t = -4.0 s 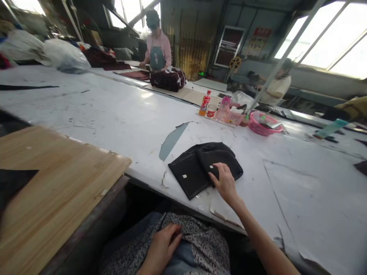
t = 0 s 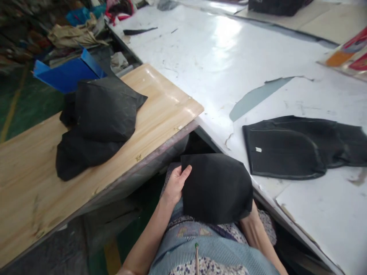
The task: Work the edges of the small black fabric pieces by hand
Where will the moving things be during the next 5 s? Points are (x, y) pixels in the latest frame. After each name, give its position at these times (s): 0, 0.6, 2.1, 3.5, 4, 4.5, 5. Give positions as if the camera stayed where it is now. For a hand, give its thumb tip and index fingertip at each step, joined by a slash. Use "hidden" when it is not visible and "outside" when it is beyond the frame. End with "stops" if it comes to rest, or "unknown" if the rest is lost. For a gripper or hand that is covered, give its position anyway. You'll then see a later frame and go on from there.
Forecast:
small black fabric piece with a rounded end: (216, 188) (211, 183) (207, 181) (207, 183) (217, 185) (219, 188) (220, 186)
left hand: (191, 165)/(195, 164) (188, 166)/(189, 163) (181, 163)/(183, 166) (182, 162)/(181, 161) (218, 177)/(215, 173) (214, 177)/(215, 180) (221, 172)/(216, 183)
right hand: (240, 182)/(230, 178) (247, 178)/(234, 175) (234, 169)/(235, 171) (234, 170)/(239, 177) (232, 176)/(239, 182) (228, 183)/(233, 185) (224, 185)/(229, 188)

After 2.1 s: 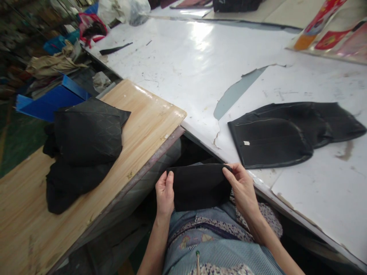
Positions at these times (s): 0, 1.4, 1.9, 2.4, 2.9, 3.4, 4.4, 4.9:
small black fabric piece with a rounded end: (200, 186) (201, 187) (209, 188) (211, 191) (211, 189) (211, 191) stops
left hand: (172, 172)/(176, 174) (173, 171)/(173, 169) (209, 179)/(207, 176) (204, 180)/(207, 183) (210, 175)/(208, 187) (214, 178)/(211, 186) (217, 184)/(212, 189) (217, 186)/(213, 191)
right hand: (224, 168)/(226, 170) (224, 170)/(230, 176) (222, 176)/(230, 181) (218, 184)/(223, 185) (215, 187)/(220, 190) (214, 189)/(218, 191) (220, 182)/(223, 183) (219, 184)/(222, 183)

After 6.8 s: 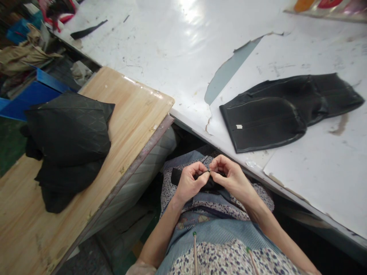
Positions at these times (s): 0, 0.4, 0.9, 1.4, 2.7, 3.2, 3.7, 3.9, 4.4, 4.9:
left hand: (209, 173)/(205, 177) (209, 172)/(206, 177) (209, 171)/(206, 177) (207, 170)/(205, 176) (204, 167)/(202, 174) stops
right hand: (210, 173)/(214, 170) (210, 173)/(215, 172) (211, 171)/(214, 171) (208, 176)/(213, 175) (207, 179)/(214, 171) (208, 178)/(216, 170) (208, 177)/(215, 173) (209, 176)/(216, 174) stops

